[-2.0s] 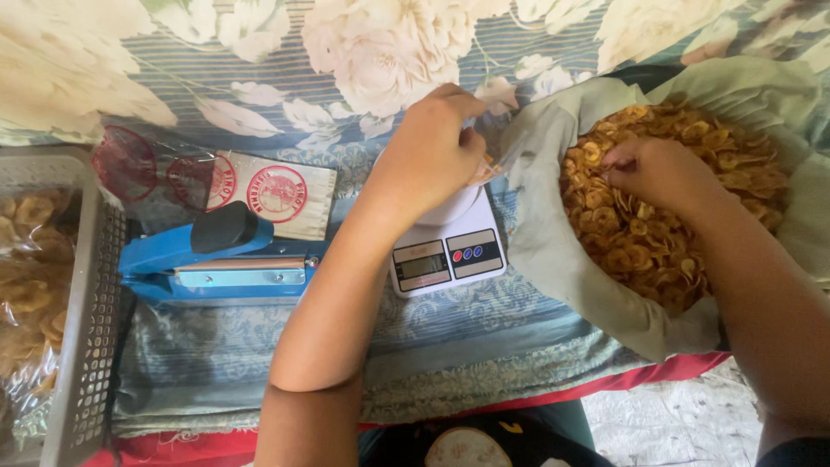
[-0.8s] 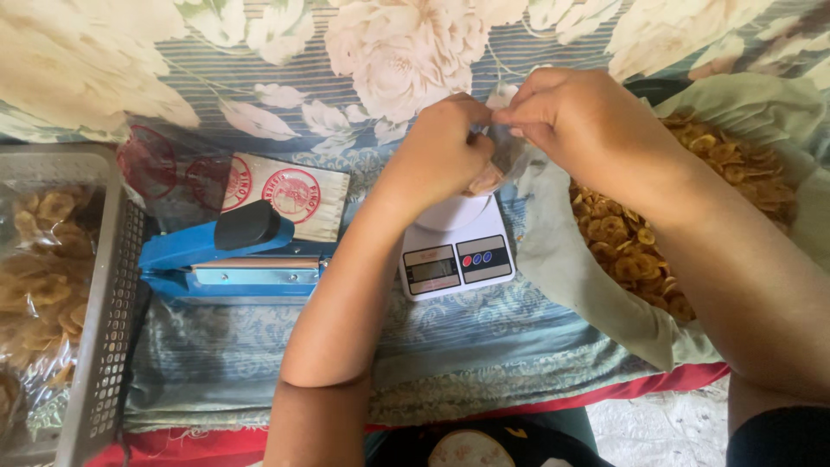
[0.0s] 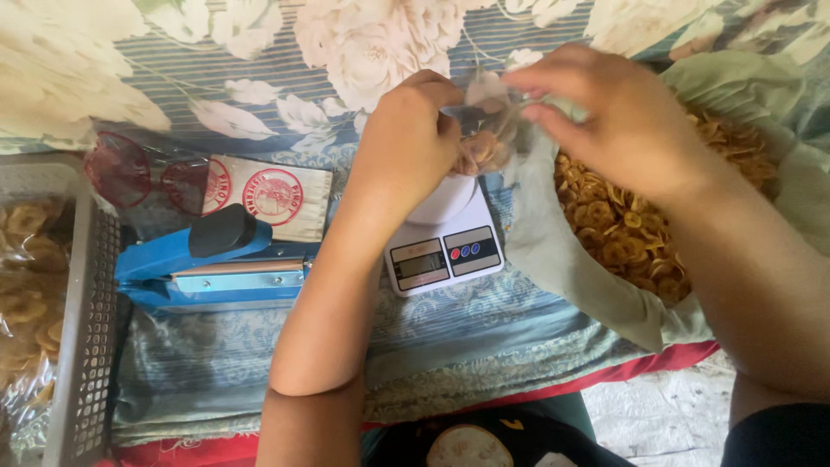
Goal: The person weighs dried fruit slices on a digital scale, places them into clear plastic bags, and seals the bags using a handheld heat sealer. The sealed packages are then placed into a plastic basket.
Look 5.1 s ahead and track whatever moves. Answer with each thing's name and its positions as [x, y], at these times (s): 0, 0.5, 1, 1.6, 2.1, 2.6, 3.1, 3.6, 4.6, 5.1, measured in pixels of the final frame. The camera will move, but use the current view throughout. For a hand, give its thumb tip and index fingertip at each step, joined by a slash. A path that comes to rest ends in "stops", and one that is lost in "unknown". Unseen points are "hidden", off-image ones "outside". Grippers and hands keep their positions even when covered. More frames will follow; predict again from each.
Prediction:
clear plastic bag of banana chips: [482, 140] [473, 138] [487, 146] [482, 144] [484, 147] [468, 134] [440, 149] [426, 201] [429, 188] [437, 192]
left hand: [442, 118]/[457, 99] [441, 119]/[453, 96] [461, 132]/[476, 110] [457, 127]/[474, 105] [458, 131]/[473, 111] [439, 126]/[445, 106] [422, 149]/[402, 127] [388, 197]/[390, 176] [398, 181]/[406, 164] [398, 226]/[422, 193]
right hand: [532, 118]/[518, 87] [631, 193]/[633, 183] [526, 124]/[524, 102] [634, 148]/[635, 132] [624, 120]/[620, 111] [498, 159]/[485, 143] [467, 145]/[471, 136] [470, 170]/[476, 165] [522, 224]/[511, 215] [524, 229]/[499, 215]

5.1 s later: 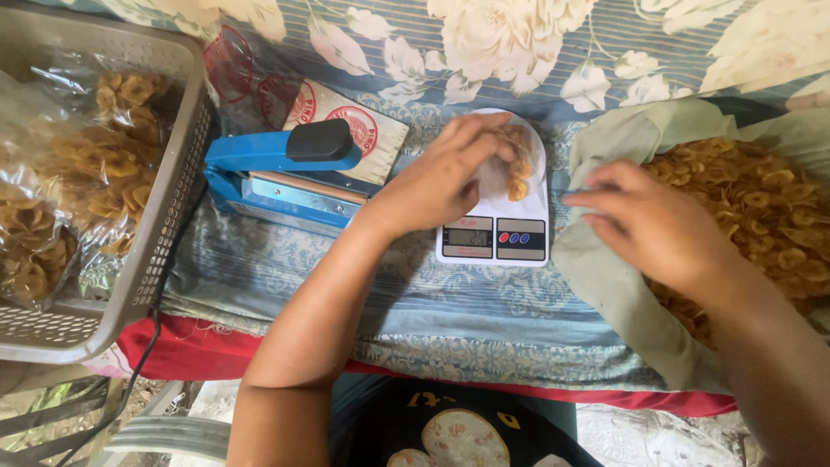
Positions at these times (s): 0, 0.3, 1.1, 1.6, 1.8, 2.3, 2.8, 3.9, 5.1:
clear plastic bag of banana chips: [516, 163] [514, 154] [515, 136] [516, 126] [505, 151] [516, 142] [511, 140] [522, 142] [469, 141]
left hand: [465, 187]/[502, 160] [486, 178]/[503, 158] [470, 124]/[472, 102] [481, 135]/[484, 115] [503, 151]/[506, 137] [506, 176]/[504, 113] [508, 175]/[509, 134] [498, 156]/[497, 111] [408, 177]/[410, 148]
right hand: [590, 225]/[568, 205] [551, 198]/[529, 170] [562, 95]/[555, 96] [580, 85]/[569, 93] [552, 108]/[541, 106] [575, 103]/[565, 108] [586, 100]/[572, 106] [558, 129]/[543, 122] [482, 79]/[467, 72]

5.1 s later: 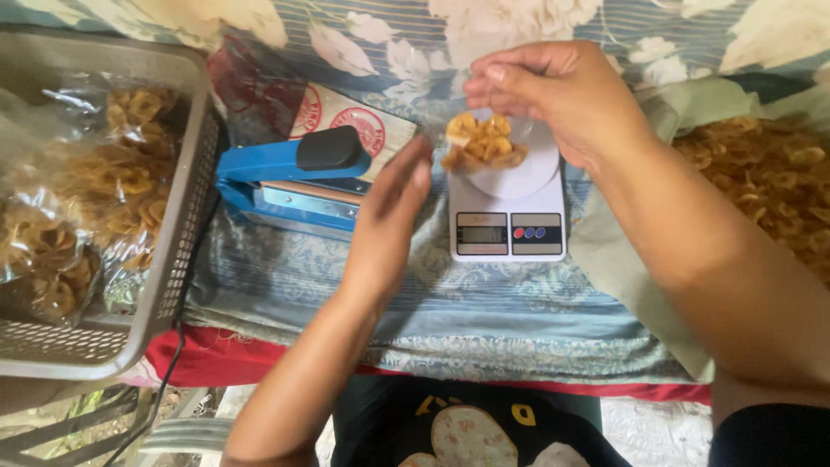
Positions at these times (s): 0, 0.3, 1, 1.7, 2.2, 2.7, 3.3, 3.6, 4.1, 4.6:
clear plastic bag of banana chips: [482, 137] [331, 214] [286, 248] [279, 183] [280, 185] [294, 180] [294, 180] [294, 180] [286, 181] [284, 233]
blue heat sealer: [296, 180] [296, 180] [296, 180] [271, 215] [274, 214] [286, 213] [287, 214] [277, 212] [276, 216] [261, 211]
left hand: [422, 177]/[423, 148] [302, 259]/[293, 222] [308, 255]/[280, 233] [311, 252]/[275, 230] [307, 253]/[258, 233] [258, 264]/[232, 250] [261, 265]/[245, 250] [266, 265]/[257, 248] [279, 254]/[274, 235] [264, 246]/[263, 225]
right hand: [493, 76]/[478, 68] [361, 198]/[328, 175] [340, 255]/[312, 238] [324, 232]/[290, 204] [339, 232]/[310, 209] [345, 227]/[318, 204] [345, 226]/[320, 204] [342, 230]/[315, 206] [341, 231]/[313, 209] [292, 201]/[260, 177]

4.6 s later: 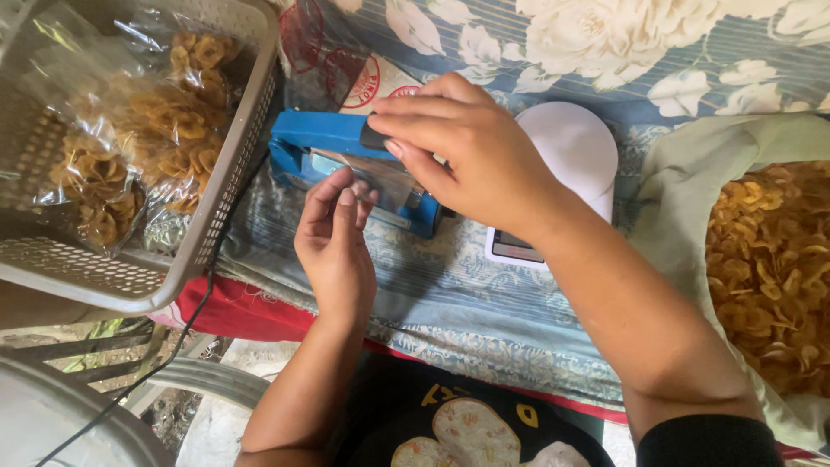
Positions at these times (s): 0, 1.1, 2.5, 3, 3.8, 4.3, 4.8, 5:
clear plastic bag of banana chips: [383, 184] [383, 132] [400, 129] [394, 131] [482, 167] [625, 167] stops
blue heat sealer: [353, 158] [357, 164] [356, 165] [354, 165] [363, 141] stops
left hand: [346, 195]/[346, 173] [343, 201]/[325, 186] [372, 193]/[386, 206] [372, 192]/[383, 206] [453, 182]/[465, 189] [653, 91]/[641, 51] [624, 146]/[636, 137] [622, 148]/[635, 135]
right hand: [400, 152]/[376, 121] [424, 192]/[402, 161] [428, 194]/[408, 161] [427, 193]/[407, 160] [517, 185]/[519, 94] [639, 163]/[636, 141] [624, 159]/[620, 140] [624, 160]/[619, 141]

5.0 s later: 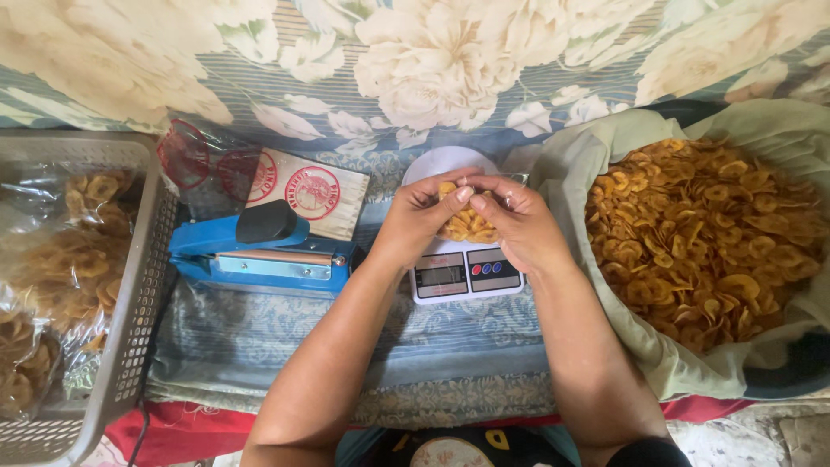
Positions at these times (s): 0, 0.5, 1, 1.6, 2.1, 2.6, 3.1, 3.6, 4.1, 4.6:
left hand: [464, 193]/[476, 177] [465, 192]/[476, 175] [462, 190]/[476, 173] [453, 186]/[472, 175] [449, 177]/[471, 172] [465, 189]/[476, 173] [464, 192]/[473, 176] [463, 191]/[473, 180] [461, 187]/[472, 178] [444, 176]/[466, 172]
right hand: [477, 199]/[467, 184] [476, 200]/[468, 184] [475, 201]/[470, 184] [483, 196]/[476, 186] [510, 178]/[480, 182] [483, 200]/[479, 187] stops

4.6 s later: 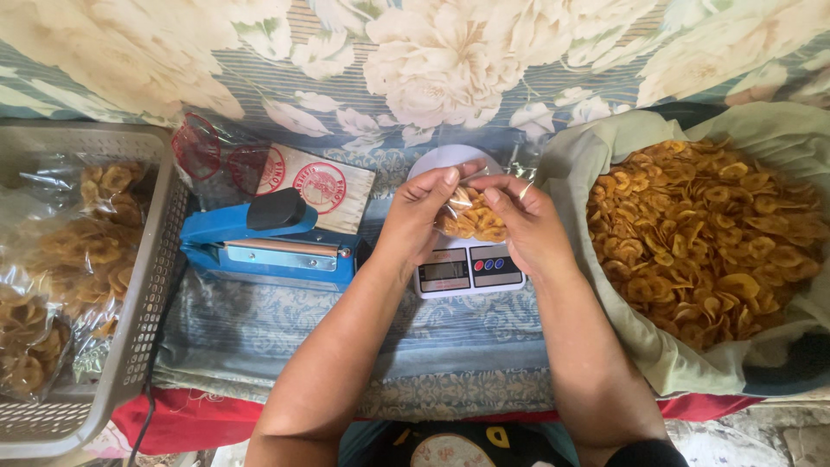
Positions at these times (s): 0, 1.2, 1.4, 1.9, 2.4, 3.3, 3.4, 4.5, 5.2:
clear plastic bag of banana chips: [473, 208] [475, 207] [464, 195] [280, 281] [273, 263] [240, 239] [239, 237] [243, 237] [253, 233]
blue heat sealer: [266, 237] [266, 237] [266, 237] [266, 237] [266, 237] [258, 262] stops
left hand: [451, 174]/[473, 170] [462, 189]/[479, 187] [423, 222]/[415, 189] [252, 306]/[258, 279] [271, 303]/[251, 287] [263, 298]/[233, 283] [264, 298]/[234, 283] [263, 297]/[214, 286] [239, 297]/[235, 288]
right hand: [489, 194]/[478, 185] [506, 181]/[508, 169] [477, 161]/[474, 155] [299, 288]/[273, 286] [323, 223]/[300, 206] [259, 284]/[230, 261] [259, 287]/[229, 263] [280, 284]/[251, 264] [287, 281]/[256, 265]

